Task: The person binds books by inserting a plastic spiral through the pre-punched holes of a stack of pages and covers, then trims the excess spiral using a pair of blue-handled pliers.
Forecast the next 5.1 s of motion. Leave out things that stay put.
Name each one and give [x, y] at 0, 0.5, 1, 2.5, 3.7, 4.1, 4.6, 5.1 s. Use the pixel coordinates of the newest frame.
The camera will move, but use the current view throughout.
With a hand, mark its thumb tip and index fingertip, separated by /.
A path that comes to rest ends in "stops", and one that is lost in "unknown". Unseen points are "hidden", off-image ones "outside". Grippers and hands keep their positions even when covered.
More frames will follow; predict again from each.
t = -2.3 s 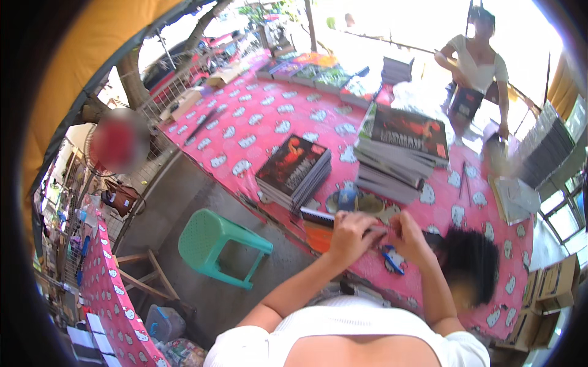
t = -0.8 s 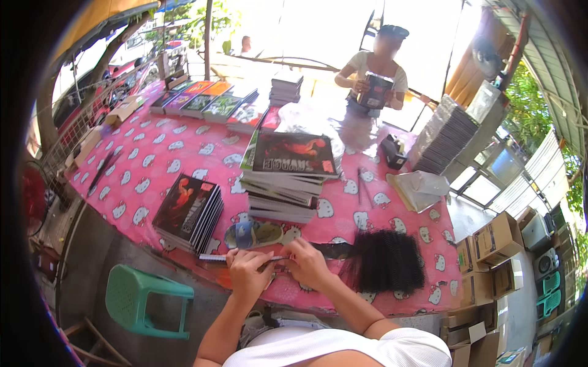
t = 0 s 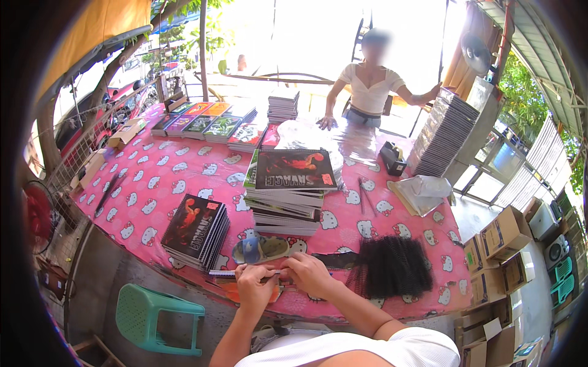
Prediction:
black Savage notebook: [248, 274] [248, 274] [248, 274] [256, 277] [256, 277] [256, 273] [253, 272] [226, 274]
blue-strapped sandal: [266, 249] [266, 249] [266, 249] [286, 253] [265, 242] [238, 249] [262, 252] [270, 253]
left hand: [277, 274]/[272, 274] [275, 274]/[273, 274] [275, 275]/[272, 270] [274, 278]/[262, 269] [231, 271]/[221, 264] [216, 273]/[214, 265] [224, 265]/[217, 261] [259, 296]/[251, 291]
right hand: [284, 275]/[284, 265] [285, 275]/[287, 266] [283, 275]/[284, 268] [303, 261]/[292, 246] [263, 256]/[254, 244] [254, 257]/[246, 244] [284, 265]/[281, 245] [314, 292]/[316, 274]

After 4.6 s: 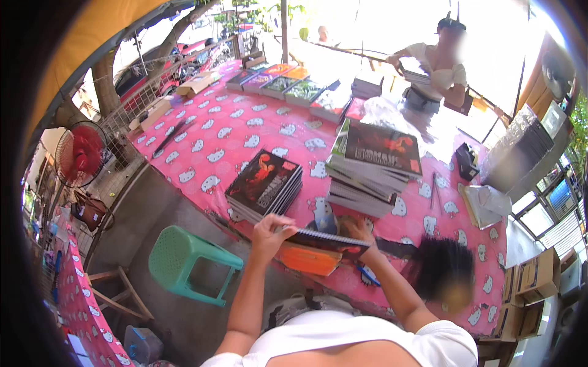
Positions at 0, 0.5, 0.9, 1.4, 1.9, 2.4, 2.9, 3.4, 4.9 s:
black Savage notebook: [325, 242] [299, 237] [301, 239] [301, 237] [295, 174] [273, 186] [269, 181] stops
black Savage notebook: [383, 147] [383, 147] [383, 147] [383, 147] [383, 147] [383, 147] [388, 146] [337, 197] [324, 241]
blue-handled pliers: [367, 274] [375, 265] [345, 277] [372, 270] stops
left hand: [295, 228]/[288, 223] [323, 268]/[317, 261] [320, 266]/[322, 259] [328, 260]/[324, 254] [212, 191]/[211, 184] [228, 182]/[237, 184] [221, 188]/[216, 187] [305, 189]/[305, 182] [279, 220]/[275, 209]
right hand: [347, 241]/[350, 221] [368, 276]/[376, 259] [343, 288]/[347, 271] [369, 277]/[376, 259] [320, 167]/[323, 144] [301, 162]/[299, 159] [338, 171]/[348, 150] [338, 237]/[333, 226] [428, 242]/[434, 238]

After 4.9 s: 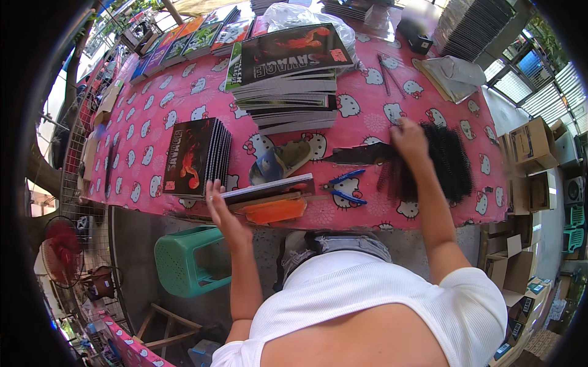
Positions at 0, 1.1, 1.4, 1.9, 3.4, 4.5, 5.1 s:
black Savage notebook: [267, 190] [260, 198] [262, 204] [263, 207] [261, 194] stops
black plastic spiral coil: hidden hidden [430, 135] [335, 185] [305, 184] [301, 185] [300, 184]
left hand: [212, 196]/[207, 184] [307, 191]/[305, 186] [306, 199]/[303, 193] [305, 206]/[304, 200] [299, 191]/[288, 182] stops
right hand: [394, 134]/[399, 127] [423, 132]/[432, 135] [425, 128]/[432, 132] [364, 184]/[348, 176] [317, 183]/[320, 175] [308, 185]/[310, 176] [310, 185]/[308, 174]

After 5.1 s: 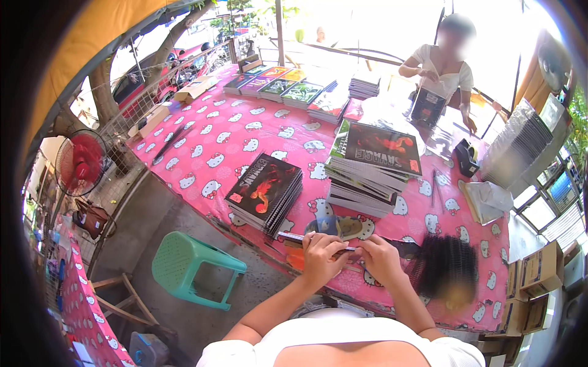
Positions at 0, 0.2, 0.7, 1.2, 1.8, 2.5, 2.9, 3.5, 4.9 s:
black Savage notebook: [317, 244] [312, 244] [319, 243] [322, 244] [325, 244] [319, 248] [321, 246] [324, 250] [329, 239]
blue-strapped sandal: [335, 227] [335, 227] [335, 227] [335, 227] [335, 227] [335, 225] [379, 235] [380, 228] [346, 216]
black plastic spiral coil: [351, 249] [346, 249] hidden hidden hidden [337, 250] [337, 248] [332, 248] hidden
left hand: [349, 253]/[345, 246] [346, 254]/[342, 246] [368, 264]/[379, 240] [387, 324]/[410, 312] [381, 279]/[391, 247] [344, 256]/[335, 246] [345, 254]/[335, 247] [340, 254]/[329, 241] [322, 240]/[306, 227]
right hand: [358, 252]/[360, 243] [353, 253]/[356, 243] [369, 263]/[386, 245] [391, 334]/[406, 330] [392, 298]/[399, 288] [349, 238]/[348, 220] [367, 241]/[369, 222] [360, 242]/[357, 226] [343, 225]/[337, 216]

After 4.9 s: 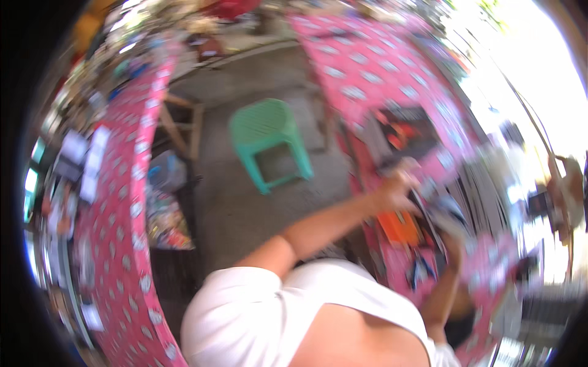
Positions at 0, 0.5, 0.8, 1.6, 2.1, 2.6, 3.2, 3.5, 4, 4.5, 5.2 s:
black Savage notebook: [424, 218] [421, 213] [417, 218] [430, 222] [432, 222] [434, 224] [413, 135] [413, 138] [417, 130] stops
black Savage notebook: [492, 179] [492, 179] [492, 179] [492, 179] [492, 179] [492, 179] [492, 179] [492, 179] [513, 206] [445, 217] [419, 214]
blue-strapped sandal: [447, 216] [432, 198] [435, 197] [426, 208] stops
black plastic spiral coil: hidden [424, 210] [420, 214] [434, 217] [439, 222] [437, 224] [406, 111] [411, 114] hidden hidden hidden
left hand: [419, 214]/[419, 193] [414, 203]/[418, 180] [404, 191]/[409, 173] [417, 195]/[422, 188] [431, 219]/[438, 213] [433, 223]/[444, 211] [387, 115]/[385, 109] [386, 116]/[388, 113] [406, 110]/[405, 100] [435, 190]/[440, 180] [400, 213]/[403, 176]
right hand: [438, 220]/[440, 209] [432, 217]/[439, 198] [427, 210]/[431, 193] [454, 220]/[467, 212] [442, 223]/[450, 222] [437, 218]/[448, 213] [445, 138]/[449, 135] [446, 137]/[446, 140] [493, 196]/[502, 188] [442, 249]/[454, 243] [397, 245]/[418, 236]

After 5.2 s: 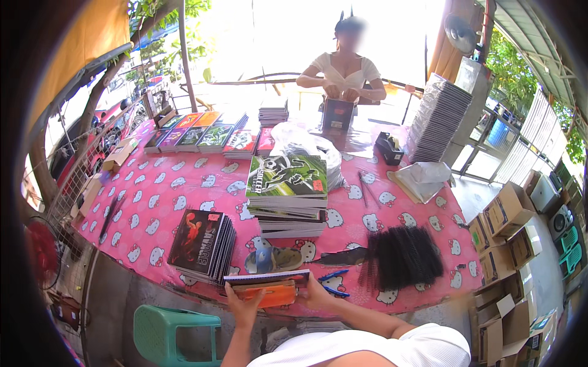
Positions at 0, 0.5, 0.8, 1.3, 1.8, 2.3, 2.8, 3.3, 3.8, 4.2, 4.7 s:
black Savage notebook: [267, 278] [270, 279] [264, 280] [269, 281] [267, 282] [265, 290] [267, 280] [270, 280] [269, 281] [268, 279] [264, 281]
black plastic spiral coil: hidden [374, 244] [373, 247] [311, 275] [309, 281] [305, 289] [310, 279] [311, 276] [306, 277] [302, 277] [296, 281]
left hand: [262, 291]/[232, 273] [288, 282]/[263, 257] [303, 283]/[300, 262] [305, 283]/[300, 279] [300, 289]/[300, 284] [299, 299]/[300, 293] [293, 284]/[289, 276] [293, 285]/[289, 277] [297, 284]/[292, 277] [299, 281]/[291, 272] [292, 285]/[288, 283]
right hand: [294, 299]/[293, 276] [371, 241]/[382, 237] [376, 241]/[375, 233] [311, 275]/[309, 270] [313, 285]/[308, 277] [314, 290]/[310, 285] [311, 281]/[312, 273] [309, 277]/[312, 272] [309, 278]/[312, 273] [305, 277]/[308, 273] [305, 276]/[306, 271]

